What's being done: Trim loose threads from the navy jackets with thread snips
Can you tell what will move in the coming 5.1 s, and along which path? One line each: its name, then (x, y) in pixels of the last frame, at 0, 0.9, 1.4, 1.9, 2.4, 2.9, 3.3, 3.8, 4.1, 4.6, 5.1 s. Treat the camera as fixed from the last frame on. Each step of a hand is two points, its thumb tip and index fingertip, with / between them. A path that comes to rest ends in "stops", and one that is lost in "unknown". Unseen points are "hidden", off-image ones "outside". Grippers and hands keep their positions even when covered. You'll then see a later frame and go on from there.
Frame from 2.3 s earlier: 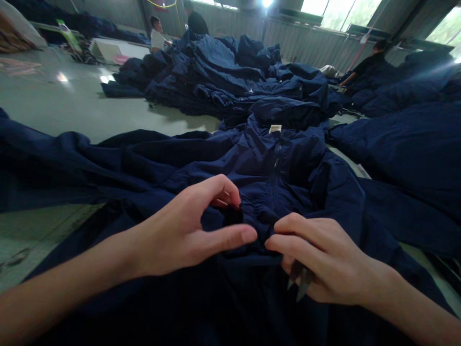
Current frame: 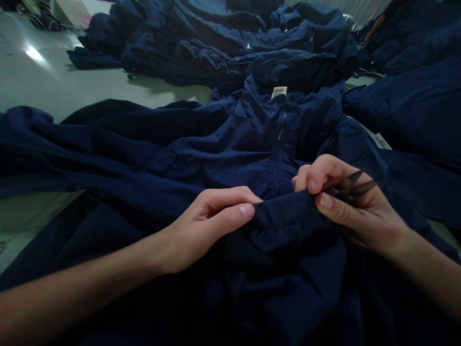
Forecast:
navy zip-up jacket: (272, 187) (273, 194) (270, 196) (272, 199) (274, 195) (271, 201) (272, 187) (272, 192) stops
metal thread snips: (347, 191) (357, 208) (339, 201) (331, 204) (354, 214) (324, 210) (327, 226) (310, 211) (293, 216) (289, 224) (286, 226)
left hand: (265, 213)/(267, 231) (275, 239)/(260, 211) (278, 265)/(253, 253) (277, 266)/(249, 250) (284, 264)/(266, 263) (272, 284)/(280, 261) (275, 258)/(279, 258) (271, 244)/(248, 249) (269, 244)/(253, 246) (269, 245)/(254, 252) (271, 246)/(258, 255)
right hand: (311, 194)/(309, 195) (295, 201)/(290, 208) (290, 194)/(286, 201) (279, 199)/(279, 199) (293, 201)/(296, 202) (281, 201)/(282, 197) (288, 205)/(272, 204) (315, 203)/(281, 201) (289, 221)/(266, 212) (287, 230)/(266, 224) (285, 228)/(267, 228)

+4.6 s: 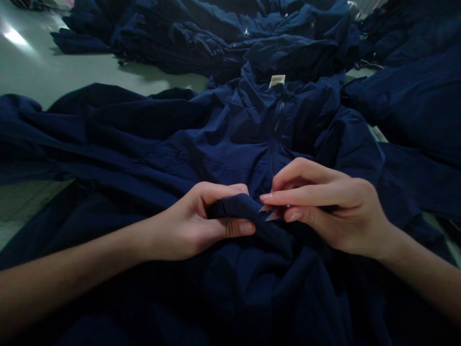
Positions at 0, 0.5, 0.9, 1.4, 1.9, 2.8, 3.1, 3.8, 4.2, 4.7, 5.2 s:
navy zip-up jacket: (267, 178) (266, 179) (264, 183) (261, 184) (259, 183) (257, 178) (266, 182) (264, 184) (264, 184) (273, 192) (286, 214)
metal thread snips: (279, 210) (277, 212) (297, 184) (286, 205) (271, 223) (278, 215) (310, 199) (306, 209) (305, 204) outside outside
left hand: (261, 232)/(245, 238) (262, 232)/(249, 241) (265, 238)/(244, 238) (270, 264)/(255, 244) (262, 268)/(260, 246) (270, 254)/(267, 244) (264, 222)/(267, 233) (270, 257)/(259, 239) (268, 253)/(252, 234) (244, 185)/(251, 170) (248, 182)/(250, 158)
right hand: (278, 217)/(257, 210) (276, 214)/(258, 214) (297, 193)/(269, 174) (280, 219)/(266, 207) (268, 227)/(253, 224) (260, 233)/(257, 209) (284, 214)/(294, 205) (287, 219)/(266, 217) (292, 212)/(295, 226) outside/(420, 75) outside/(429, 157)

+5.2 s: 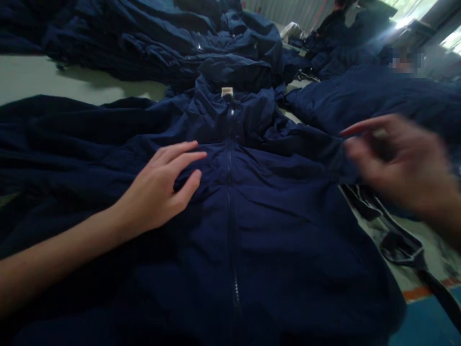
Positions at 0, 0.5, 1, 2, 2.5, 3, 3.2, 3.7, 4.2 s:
navy zip-up jacket: (230, 192) (230, 166) (233, 187) (225, 168) (225, 159) (226, 162) (227, 161) stops
metal thread snips: (382, 144) (277, 144) (301, 286) (283, 270) (275, 262) (269, 228) (257, 233) (249, 235) (249, 238)
left hand: (201, 173)/(205, 156) (206, 135)/(200, 124) (239, 309)/(256, 258) (248, 272)/(248, 243) (231, 249)/(234, 250) (228, 256)/(230, 263) (224, 257)/(230, 259) (227, 258)/(239, 259) (227, 260)/(236, 263)
right hand: (319, 150)/(311, 145) (267, 145)/(269, 140) (290, 274)/(272, 280) unknown

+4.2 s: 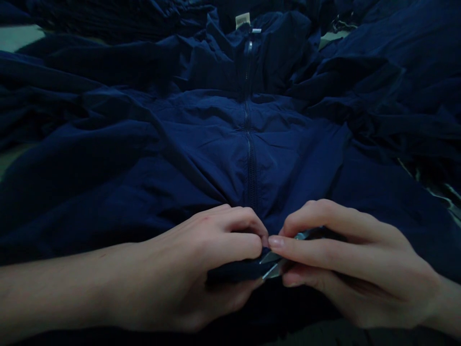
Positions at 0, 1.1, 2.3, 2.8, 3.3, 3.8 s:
metal thread snips: (282, 259) (302, 254) (326, 244) (315, 228) (322, 260) (288, 262)
left hand: (248, 284)/(261, 292) (250, 258)/(280, 270) (249, 263)/(260, 273) (255, 283)/(277, 310) (256, 285)/(272, 305) (254, 292)/(254, 312)
right hand: (295, 270)/(273, 253) (310, 254)/(290, 242) (300, 253)/(293, 231) (284, 249)/(288, 229) (322, 279)/(288, 254) (298, 269)/(272, 248)

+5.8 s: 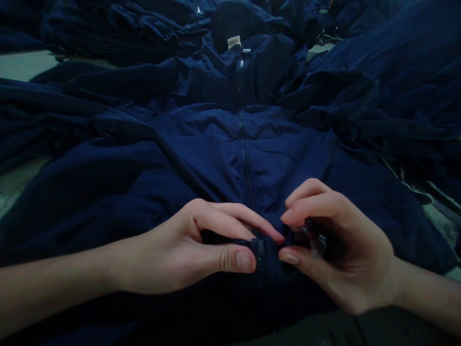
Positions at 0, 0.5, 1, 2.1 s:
metal thread snips: (316, 240) (319, 288) (348, 231) (286, 248)
left hand: (264, 269)/(278, 280) (269, 264)/(276, 281) (267, 255)/(266, 274) (262, 256)/(271, 274)
right hand: (283, 253)/(286, 230) (299, 262)/(285, 276) (350, 270)/(300, 223) (293, 238)/(266, 246)

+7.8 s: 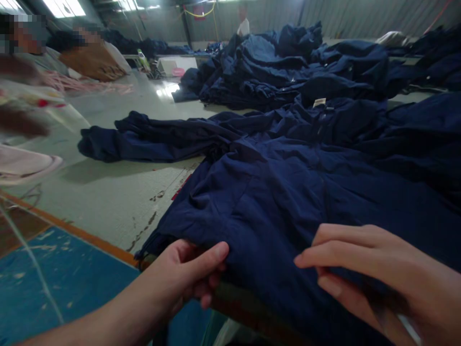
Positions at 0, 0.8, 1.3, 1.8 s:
navy zip-up jacket: (310, 187) (322, 163) (319, 167) (320, 169)
metal thread snips: (400, 322) (347, 228) (348, 219) (321, 212)
left hand: (227, 248)/(217, 267) (319, 221)/(319, 215) (310, 220)/(311, 210) (302, 222)/(304, 214)
right hand: (319, 271)/(301, 260) (311, 228)/(315, 207) (348, 227)/(330, 206) (330, 215)/(317, 205)

